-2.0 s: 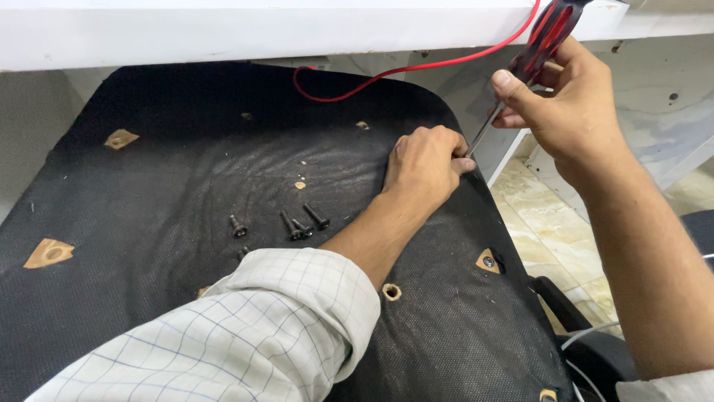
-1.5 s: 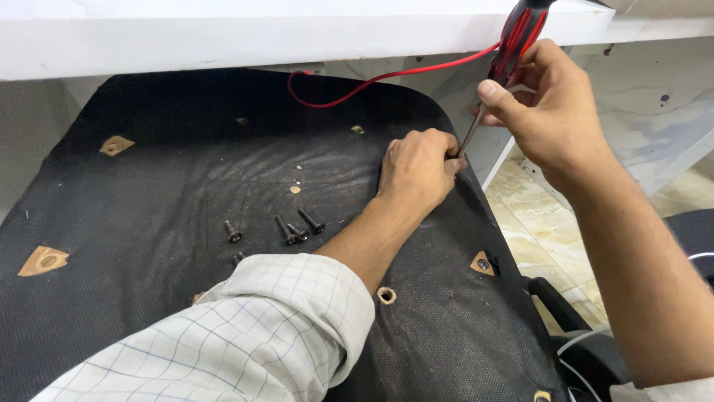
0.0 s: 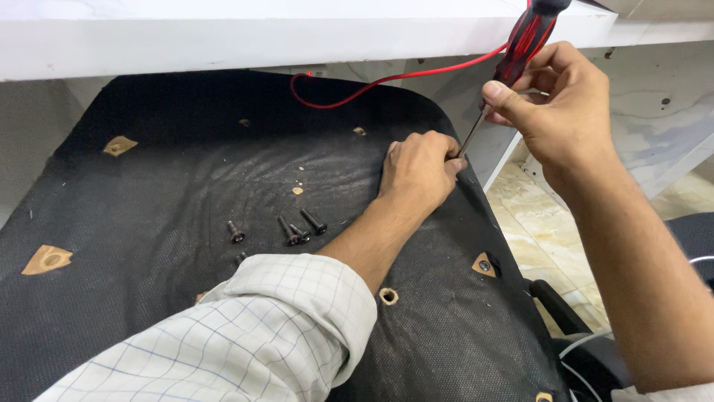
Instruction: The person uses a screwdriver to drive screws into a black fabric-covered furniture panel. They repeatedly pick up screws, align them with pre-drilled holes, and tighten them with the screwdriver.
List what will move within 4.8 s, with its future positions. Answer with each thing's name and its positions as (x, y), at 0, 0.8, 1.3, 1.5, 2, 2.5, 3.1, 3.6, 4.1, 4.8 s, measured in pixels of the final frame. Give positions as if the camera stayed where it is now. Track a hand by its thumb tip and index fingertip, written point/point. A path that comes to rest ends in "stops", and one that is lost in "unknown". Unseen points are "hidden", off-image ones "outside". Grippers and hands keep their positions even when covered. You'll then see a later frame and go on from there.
right hand: (492, 86)/(512, 70) (504, 84)/(500, 64) (489, 88)/(512, 55) (491, 99)/(496, 56) (504, 95)/(489, 65) (499, 97)/(490, 61) (484, 95)/(501, 64) (492, 96)/(493, 61) (508, 97)/(506, 65) (493, 91)/(496, 69)

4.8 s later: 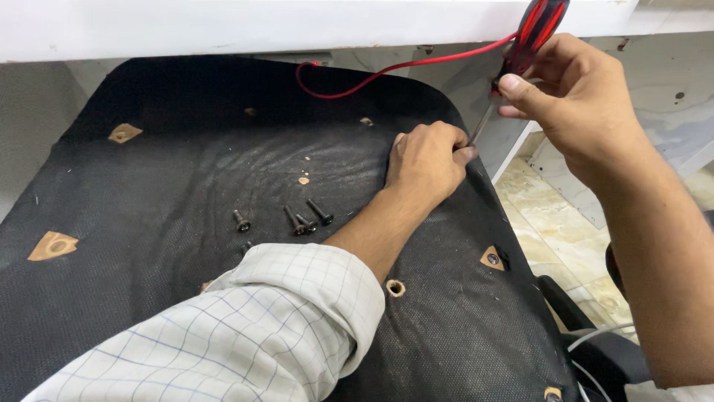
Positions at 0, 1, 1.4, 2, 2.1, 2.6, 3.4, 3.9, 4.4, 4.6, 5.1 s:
red and black screwdriver: (520, 58) (532, 56) (518, 56) (530, 61) (535, 61) (528, 61) (531, 58) (532, 60) (531, 60) (532, 60) (524, 58)
right hand: (502, 79)/(505, 56) (516, 81)/(522, 44) (515, 88)/(524, 46) (516, 93)/(512, 51) (506, 91)/(510, 59) (511, 91)/(508, 55) (517, 88)/(512, 49) (524, 89)/(516, 53) (516, 93)/(516, 59) (526, 92)/(515, 55) (526, 85)/(514, 51)

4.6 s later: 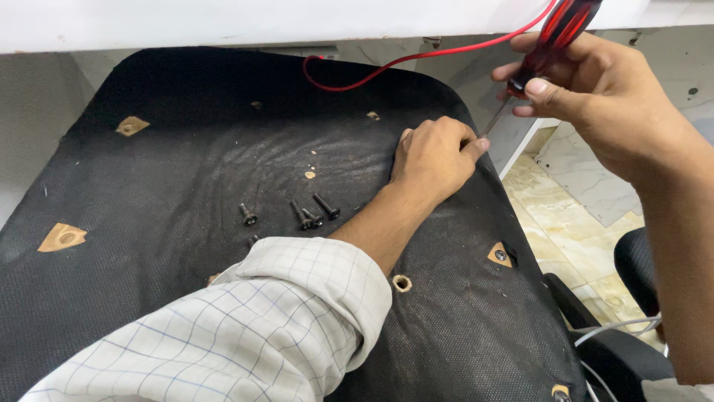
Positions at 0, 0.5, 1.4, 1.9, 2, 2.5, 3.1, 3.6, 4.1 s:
right hand: (533, 90)/(522, 53) (533, 83)/(521, 48) (534, 92)/(525, 55) (523, 88)/(528, 51) (526, 86)/(521, 53) (530, 91)/(519, 58) (521, 92)/(518, 59) (511, 93)/(512, 60) (526, 92)/(518, 61)

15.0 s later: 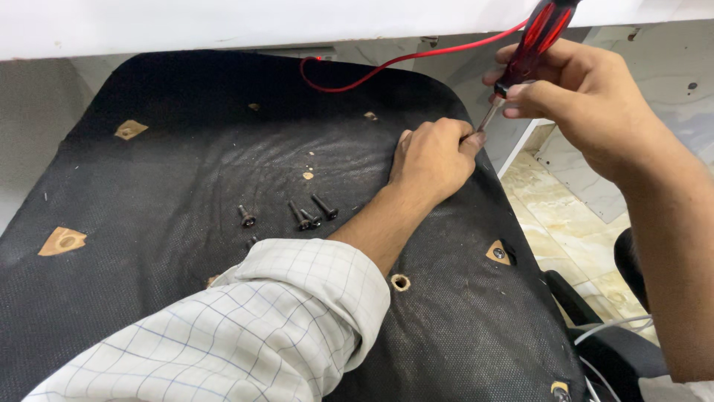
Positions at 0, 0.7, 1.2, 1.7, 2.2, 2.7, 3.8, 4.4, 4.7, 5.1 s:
right hand: (516, 93)/(506, 61) (510, 90)/(508, 72) (500, 94)/(501, 61) (499, 93)/(497, 61) (498, 91)/(504, 59) (509, 92)/(504, 59) (501, 95)/(509, 60) (515, 95)/(517, 52) (514, 93)/(515, 53) (513, 96)/(508, 75)

